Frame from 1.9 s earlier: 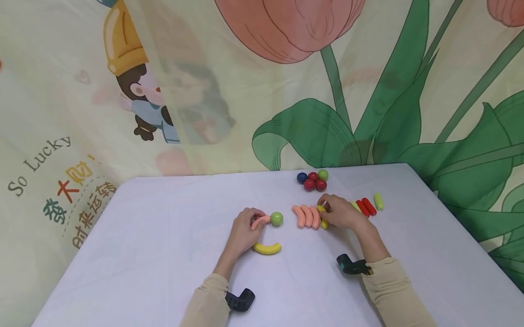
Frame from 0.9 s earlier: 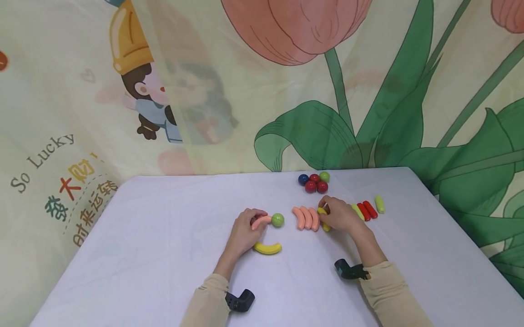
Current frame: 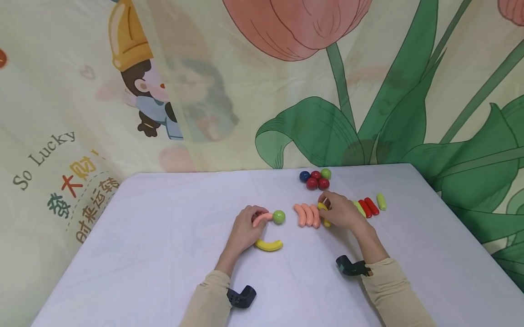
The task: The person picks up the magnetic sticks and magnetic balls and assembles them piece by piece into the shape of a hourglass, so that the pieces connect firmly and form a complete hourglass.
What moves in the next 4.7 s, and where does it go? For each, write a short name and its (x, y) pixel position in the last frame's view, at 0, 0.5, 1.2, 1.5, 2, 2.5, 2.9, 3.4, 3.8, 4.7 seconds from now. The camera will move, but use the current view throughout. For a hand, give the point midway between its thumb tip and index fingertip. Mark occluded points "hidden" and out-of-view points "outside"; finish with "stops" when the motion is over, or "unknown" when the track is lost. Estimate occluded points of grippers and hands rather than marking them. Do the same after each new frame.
yellow curved magnetic stick: (325, 214) (323, 213) (319, 210) (314, 210) (308, 213) (304, 216) (302, 216) (299, 218) (297, 218) (293, 222)
right hand: (319, 208) (318, 206) (312, 207) (306, 208) (299, 212) (295, 215) (294, 216) (291, 217) (289, 219) (286, 219)

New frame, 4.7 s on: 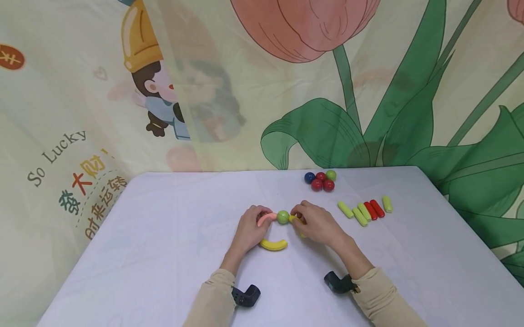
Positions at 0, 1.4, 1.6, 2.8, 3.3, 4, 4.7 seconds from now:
left hand: (271, 217) (280, 246) stops
right hand: (291, 220) (291, 234) (290, 234) (303, 209) (312, 200) (324, 190) (327, 188)

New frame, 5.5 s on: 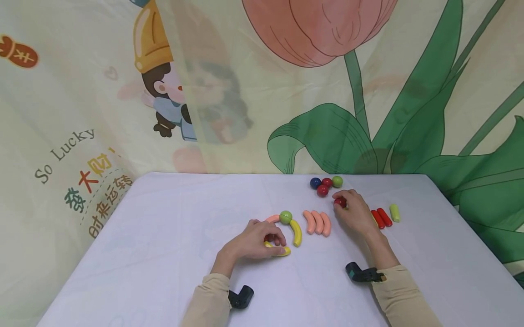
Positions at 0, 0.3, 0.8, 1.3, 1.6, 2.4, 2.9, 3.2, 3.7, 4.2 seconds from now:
yellow curved magnetic stick: (278, 252) (278, 251) (277, 251) (277, 250) (276, 250) (277, 249) (273, 239) stops
pink curved magnetic stick: (271, 220) (271, 220) (271, 220) (271, 220) (271, 220) (271, 220) (274, 211) stops
red magnetic ball: (340, 203) (339, 203) (339, 204) (338, 205) (332, 212) (332, 207) (329, 205) (325, 205) (318, 207) (309, 211)
left hand: (283, 252) (283, 251) (283, 252) (283, 252) (283, 252) (283, 255) (279, 243) stops
right hand: (335, 202) (335, 202) (337, 202) (337, 204) (334, 208) (327, 208) (325, 207) (321, 207) (314, 208) (305, 213)

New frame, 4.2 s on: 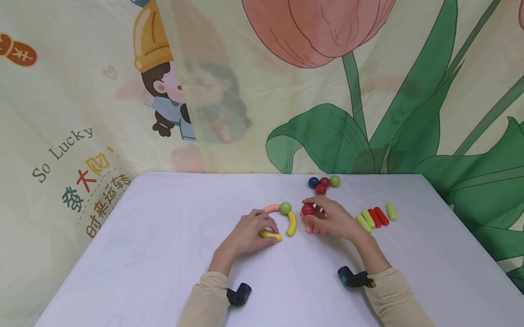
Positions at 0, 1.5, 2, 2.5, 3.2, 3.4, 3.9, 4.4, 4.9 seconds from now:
yellow curved magnetic stick: (269, 235) (268, 236) (267, 236) (266, 236) (267, 237) (267, 237) (274, 241) (277, 244) (278, 244)
red magnetic ball: (308, 210) (285, 229) (284, 229) (284, 233) (285, 236) (285, 236) (292, 235) stops
left hand: (276, 240) (275, 241) (273, 240) (272, 240) (272, 242) (272, 242) (273, 238) (274, 228) (264, 215)
right hand: (304, 212) (282, 232) (282, 234) (282, 236) (285, 236) (286, 235) (290, 232) (304, 215) (369, 194)

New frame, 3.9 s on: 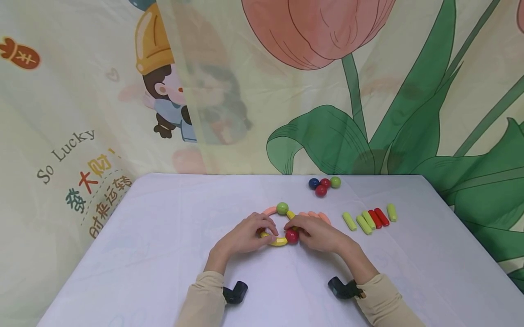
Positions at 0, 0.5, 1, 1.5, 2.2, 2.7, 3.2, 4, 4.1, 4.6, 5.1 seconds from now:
light green straight magnetic stick: (392, 213) (392, 213) (392, 213) (392, 213) (394, 210) (392, 205) (376, 198) (340, 197) (336, 198) (316, 207) (300, 222)
left hand: (274, 239) (275, 229) (265, 215) stops
right hand: (291, 233) (305, 216) (370, 194) (397, 205) (393, 208) (392, 200) (374, 191) (337, 192) (333, 194) (313, 205) (298, 221)

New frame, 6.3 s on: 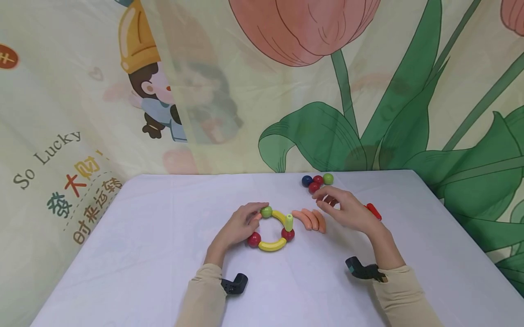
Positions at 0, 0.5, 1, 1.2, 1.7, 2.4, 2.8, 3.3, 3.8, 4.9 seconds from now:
yellow curved magnetic stick: (280, 216) (277, 218) (270, 218) (270, 219) (268, 219) (264, 220) (260, 220) (260, 220) (257, 220) (255, 220)
yellow curved magnetic stick: (273, 247) (277, 251) (281, 247) (282, 247) (282, 248) (285, 244) (285, 239) (285, 239) (285, 234) (283, 227)
pink curved magnetic stick: (255, 219) (249, 236) (248, 242) (249, 243) (249, 248) (252, 251) (254, 253) (254, 253) (258, 253) (265, 253)
green magnetic ball: (266, 212) (261, 215) (252, 220) (253, 220) hidden hidden hidden hidden hidden (248, 241)
red magnetic ball: (287, 233) (288, 234) (283, 227) (283, 228) (283, 228) (280, 225) (277, 223) (277, 222) (274, 219) (269, 217)
red magnetic ball: (254, 240) (256, 247) (262, 253) (263, 253) (263, 255) (268, 256) (272, 254) (272, 254) (277, 250) (283, 244)
light green straight magnetic stick: (289, 223) (288, 222) (283, 216) (282, 217) (282, 218) (279, 215) (275, 212) (275, 211) (272, 209) (267, 207)
left hand: (263, 213) (266, 217) (260, 222) (264, 219) (270, 222) (265, 221) (262, 220) (266, 219) (263, 218) (260, 219)
right hand: (314, 204) (321, 202) (325, 202) (329, 199) (347, 196) (358, 196) (360, 197) (368, 198) (368, 207) (370, 208)

